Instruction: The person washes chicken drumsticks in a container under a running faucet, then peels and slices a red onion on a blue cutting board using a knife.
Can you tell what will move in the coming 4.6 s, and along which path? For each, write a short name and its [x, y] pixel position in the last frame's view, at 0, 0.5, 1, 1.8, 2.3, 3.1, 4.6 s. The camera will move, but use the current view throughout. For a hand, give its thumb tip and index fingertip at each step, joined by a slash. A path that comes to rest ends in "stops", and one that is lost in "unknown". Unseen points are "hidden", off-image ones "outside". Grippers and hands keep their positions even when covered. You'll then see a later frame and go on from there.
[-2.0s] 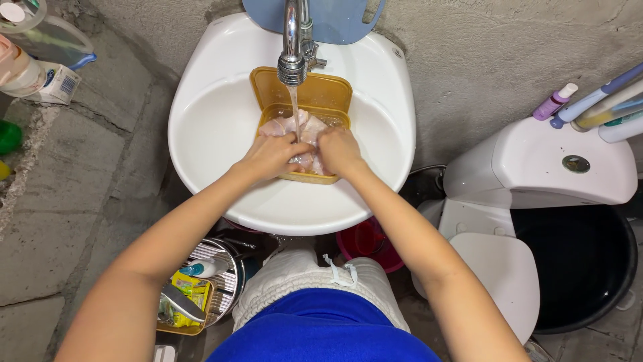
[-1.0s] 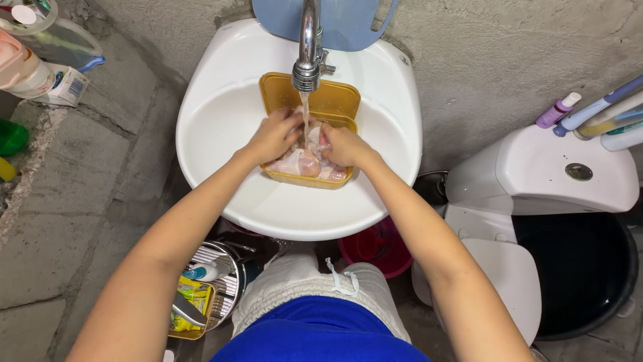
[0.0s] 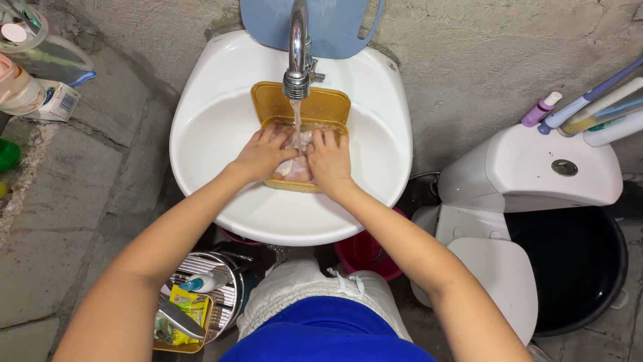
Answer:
yellow plastic tub: [300, 156] [300, 156] [300, 156] [300, 156] [300, 156] [300, 156] [314, 154]
raw chicken drumsticks: [296, 159] [302, 157] [311, 153] [304, 160] [305, 159] [313, 152] [320, 153]
chrome faucet handle: [314, 74] [314, 74] [314, 74] [314, 74] [314, 74] [324, 64] [319, 73]
left hand: [281, 181]/[297, 154] [275, 166]/[284, 154] [291, 169]/[290, 147] [286, 172]/[297, 155] [287, 160]/[297, 145] [316, 166]/[314, 143] [342, 161]/[319, 131]
right hand: [318, 158]/[317, 148] [311, 175]/[312, 155] [309, 140]/[317, 129] [327, 156]/[323, 149] [326, 170]/[322, 158] [320, 57]/[330, 56] [351, 140]/[354, 143]

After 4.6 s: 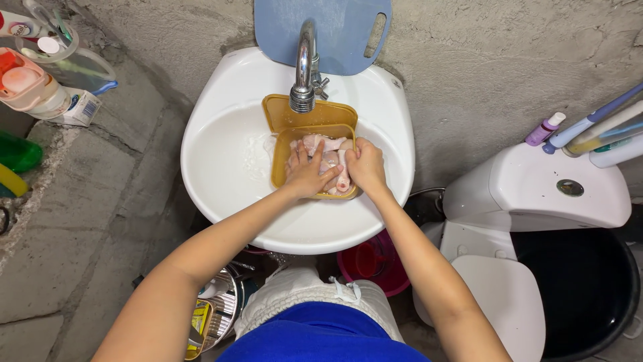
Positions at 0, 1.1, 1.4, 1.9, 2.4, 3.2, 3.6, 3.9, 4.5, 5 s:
yellow plastic tub: [314, 162] [301, 148] [300, 148] [301, 145] [303, 144] [309, 173] [298, 167] [259, 146] [220, 124] [218, 123]
raw chicken drumsticks: [321, 162] [300, 148] [298, 149] [305, 158] [306, 162] [309, 174] [298, 173] [262, 153] [228, 133] [226, 131]
left hand: [342, 171]/[321, 140] [330, 165]/[293, 132] [329, 167]/[292, 133] [333, 176]/[294, 139] [333, 174]/[296, 140] [330, 188]/[316, 145] [267, 139]/[268, 142] [212, 116]/[233, 127] [163, 110]/[191, 112] [160, 113]/[189, 115]
right hand: [352, 151]/[355, 153] [324, 152]/[331, 153] [322, 153]/[332, 152] [321, 151]/[328, 123] [326, 158]/[331, 130] [352, 162]/[356, 145] [343, 155]/[330, 152] [340, 153]/[337, 151] [319, 163]/[302, 154] [317, 155]/[310, 150]

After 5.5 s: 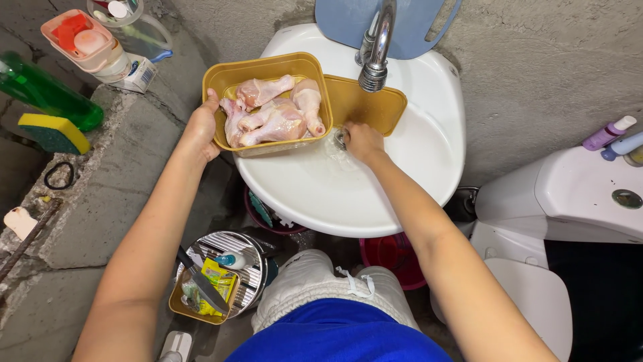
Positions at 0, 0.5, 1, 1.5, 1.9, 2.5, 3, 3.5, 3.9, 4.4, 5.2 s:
yellow plastic tub: [267, 104] [272, 105] [314, 144] [338, 154] [346, 148] stops
raw chicken drumsticks: [273, 112] [276, 113] [313, 151] [335, 158] [342, 155] [340, 154] [333, 148] [340, 146] [347, 147] [348, 146] [341, 151]
left hand: [211, 89]/[237, 94] [216, 89]/[241, 95] [274, 110]/[287, 126] [307, 134]/[307, 150] [348, 176]/[357, 152] [349, 165]/[351, 151] [350, 178]/[348, 169] [341, 163]/[341, 156] [351, 148]/[339, 136] [331, 135]/[334, 127] [337, 142]/[340, 131]
right hand: [348, 137]/[343, 131] [341, 155]/[338, 157] [388, 156]/[385, 148] [386, 95]/[390, 73] [383, 83]/[374, 65] [351, 148]/[348, 147] [346, 146]/[337, 138] [358, 149]/[350, 143] [355, 177]/[354, 169] [339, 146]/[335, 125] [348, 148]/[346, 150]

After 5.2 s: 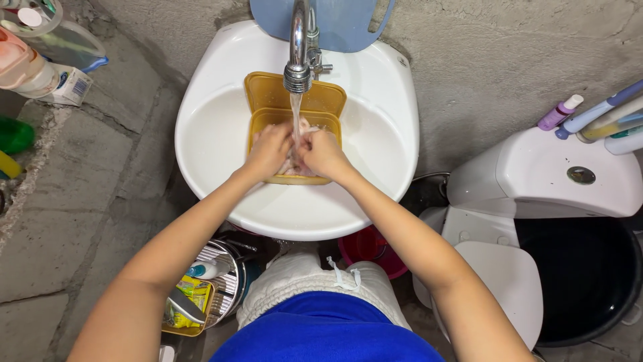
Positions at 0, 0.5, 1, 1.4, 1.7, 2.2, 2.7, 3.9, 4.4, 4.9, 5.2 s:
yellow plastic tub: [294, 146] [294, 146] [294, 146] [294, 146] [296, 153] [309, 145] [294, 136] [311, 134] [316, 140] [318, 152] [290, 155]
raw chicken drumsticks: [294, 150] [298, 150] [295, 151] [298, 151] [297, 155] [315, 141] [301, 131] [306, 129] [318, 127] [315, 149] [292, 157]
left hand: [290, 141]/[294, 129] [315, 161]/[314, 142] [311, 170]/[306, 147] [325, 164]/[308, 140] [330, 164]/[306, 139] [348, 162]/[318, 117] [337, 148]/[295, 109] [339, 132]/[306, 105] [346, 150]/[318, 103] [273, 128]/[265, 107] [245, 147]/[261, 147]
right hand: [300, 148]/[298, 149] [318, 90]/[316, 63] [323, 55]/[326, 54] [336, 133]/[346, 147] [335, 141]/[342, 151] [353, 125]/[353, 129] [323, 131]/[334, 136] [326, 143]/[342, 148] [349, 133]/[358, 141] [377, 144]/[372, 147] [346, 126]/[360, 147]

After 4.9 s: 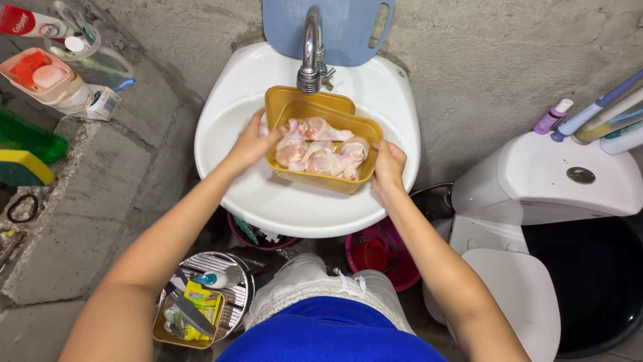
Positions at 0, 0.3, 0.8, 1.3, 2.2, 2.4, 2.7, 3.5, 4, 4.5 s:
yellow plastic tub: [323, 147] [300, 153] [302, 150] [302, 146] [292, 144] [286, 140] [294, 139] [514, 213] [561, 300] [524, 294]
yellow ice cream tub lid: [309, 104] [309, 104] [309, 104] [309, 104] [309, 104] [305, 95] [326, 98] [568, 230] [572, 305] [529, 294]
raw chicken drumsticks: [320, 149] [300, 157] [302, 153] [302, 150] [295, 149] [289, 146] [295, 146] hidden hidden hidden
left hand: [283, 128]/[276, 112] [257, 147]/[271, 150] [258, 145]/[271, 146] [256, 145]/[270, 146] [243, 142]/[263, 142] [237, 138]/[260, 139] [246, 138]/[266, 140] [453, 182]/[462, 191] [532, 250]/[529, 268] [513, 269]/[502, 253]
right hand: [378, 144]/[373, 147] [348, 129]/[362, 148] [336, 83]/[327, 78] [329, 84]/[321, 81] [356, 77]/[357, 77] [348, 111]/[350, 97] [365, 109]/[372, 107] [603, 255]/[622, 234] [579, 330]/[578, 313] [534, 318]/[534, 308]

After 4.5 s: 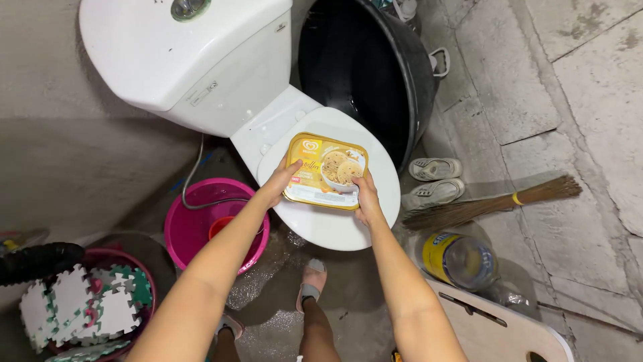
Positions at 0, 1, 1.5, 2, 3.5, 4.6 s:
left hand: [300, 162]/[294, 150] [234, 214]/[238, 205] outside outside outside outside
right hand: [354, 178]/[356, 163] [229, 191]/[232, 187] outside outside outside outside

